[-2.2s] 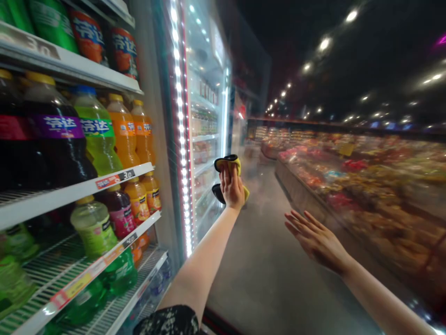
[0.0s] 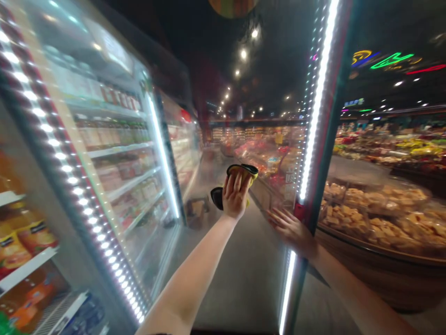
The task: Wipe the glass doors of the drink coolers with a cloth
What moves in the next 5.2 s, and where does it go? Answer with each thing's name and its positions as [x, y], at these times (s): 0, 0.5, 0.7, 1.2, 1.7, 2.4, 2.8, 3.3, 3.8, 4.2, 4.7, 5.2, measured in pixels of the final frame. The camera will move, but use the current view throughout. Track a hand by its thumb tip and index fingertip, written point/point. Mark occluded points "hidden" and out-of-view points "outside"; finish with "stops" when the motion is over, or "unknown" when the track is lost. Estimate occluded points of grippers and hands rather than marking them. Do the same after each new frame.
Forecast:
yellow and black cloth: [236, 186] [261, 196] [270, 203] [272, 222] [268, 223] [233, 231] [219, 241] [190, 239] [176, 240] [138, 236] [131, 242] [126, 248]
left hand: [242, 194]/[250, 180] [267, 205]/[279, 197] [276, 208]/[290, 203] [277, 229]/[291, 225] [272, 228]/[286, 225] [233, 237]/[246, 239] [221, 244]/[232, 245] [197, 242]/[200, 235] [182, 243]/[182, 235] [149, 236]/[134, 229] [137, 241]/[125, 231] [131, 246]/[120, 239]
right hand: [278, 229]/[266, 223] [295, 230]/[282, 220] [302, 232]/[290, 222] [308, 237]/[296, 224] [301, 242]/[290, 230] [271, 258]/[258, 245] [247, 268]/[236, 253] [223, 258]/[213, 243] [203, 257]/[188, 245] [197, 255]/[181, 244] [186, 246]/[171, 239] [191, 247]/[176, 242]

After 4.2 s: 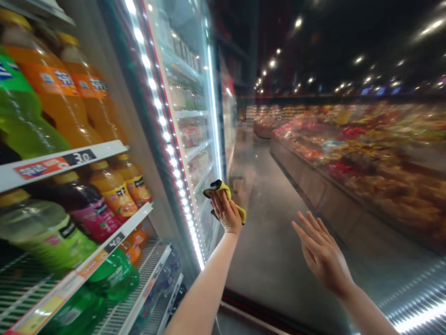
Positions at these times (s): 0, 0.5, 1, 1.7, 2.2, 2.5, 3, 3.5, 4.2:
yellow and black cloth: [224, 201] [209, 204] [204, 209] [186, 216] [183, 205] [187, 208] [195, 200] [222, 200] [239, 220]
left hand: [231, 203]/[222, 192] [214, 204]/[205, 193] [208, 208]/[198, 199] [194, 215]/[190, 204] [190, 201]/[186, 195] [198, 212]/[195, 202] [203, 199]/[198, 189] [231, 201]/[229, 190] [246, 224]/[251, 216]
right hand: [306, 240]/[293, 223] [280, 224]/[267, 212] [278, 225]/[267, 217] [278, 227]/[267, 219] unknown

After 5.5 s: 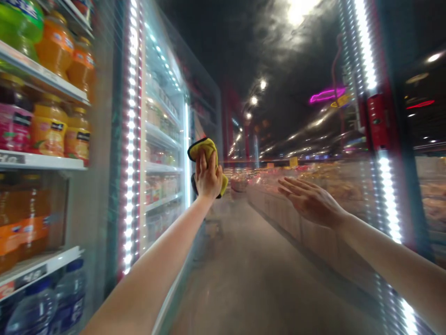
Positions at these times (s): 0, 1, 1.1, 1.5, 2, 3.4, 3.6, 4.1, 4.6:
yellow and black cloth: [207, 166] [264, 188] [248, 179] [293, 181] [309, 160] [327, 158] [367, 168] [380, 120] [386, 166]
left hand: [219, 169]/[214, 153] [266, 202]/[283, 189] [257, 187]/[267, 171] [300, 196]/[314, 180] [323, 166]/[321, 143] [295, 189]/[308, 171] [300, 191]/[313, 174] [305, 195]/[313, 173] [307, 195]/[314, 174]
right hand: [295, 197]/[277, 190] [320, 195]/[306, 182] [324, 194]/[309, 182] [345, 190]/[325, 177] [357, 181]/[344, 160] [321, 168]/[315, 152] [359, 174]/[351, 157] [370, 130]/[361, 118] [372, 174]/[366, 161]

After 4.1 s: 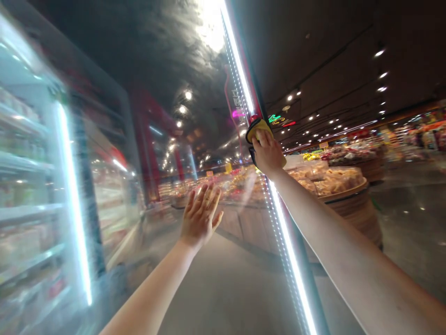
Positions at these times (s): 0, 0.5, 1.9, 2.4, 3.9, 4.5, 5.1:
yellow and black cloth: [260, 139] [271, 172] [264, 195] [262, 197] [225, 210] [201, 211] [183, 215]
left hand: [221, 211]/[221, 189] [222, 210]/[222, 189] [225, 212]/[223, 190] [203, 232]/[209, 207] [156, 289]/[154, 260] [127, 313]/[124, 282] [130, 327]/[119, 289]
right hand: [256, 146]/[251, 137] [265, 179]/[261, 169] [258, 201]/[253, 186] [255, 202]/[251, 189] [221, 225]/[209, 211] [193, 230]/[184, 213] [170, 232]/[165, 212]

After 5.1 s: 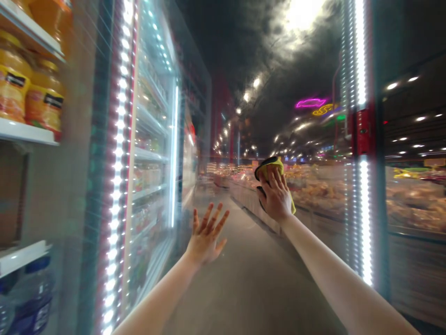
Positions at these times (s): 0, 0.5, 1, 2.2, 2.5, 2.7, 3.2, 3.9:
yellow and black cloth: [272, 181] [264, 192] [259, 200] [223, 197] [205, 232] [216, 203] [198, 225] [172, 203]
left hand: [228, 239]/[228, 213] [213, 241]/[212, 213] [209, 244]/[205, 215] [186, 254]/[182, 224] [175, 274]/[166, 242] [175, 276]/[166, 244] [171, 279]/[166, 248] [147, 293]/[140, 261]
right hand: [259, 190]/[259, 175] [253, 202]/[249, 187] [250, 211]/[241, 196] [215, 210]/[202, 200] [199, 248]/[180, 243] [208, 218]/[193, 208] [190, 239]/[171, 235] [148, 222]/[151, 224]

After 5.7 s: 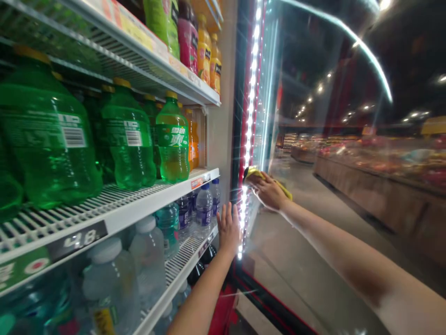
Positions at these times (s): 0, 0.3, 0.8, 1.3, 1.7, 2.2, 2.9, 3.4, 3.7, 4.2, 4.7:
yellow and black cloth: [265, 183] [264, 179] [275, 183] [291, 192] [308, 200] [329, 198] outside outside outside outside outside
left hand: [239, 227]/[236, 205] [241, 226]/[239, 205] [252, 223]/[249, 200] [262, 220]/[260, 197] [269, 218]/[270, 197] [281, 211]/[283, 190] [320, 211]/[326, 187] [355, 225]/[374, 201] [376, 234]/[398, 208] [437, 263]/outside outside
right hand: [254, 192]/[245, 187] [253, 188]/[245, 180] [265, 196]/[257, 188] unknown

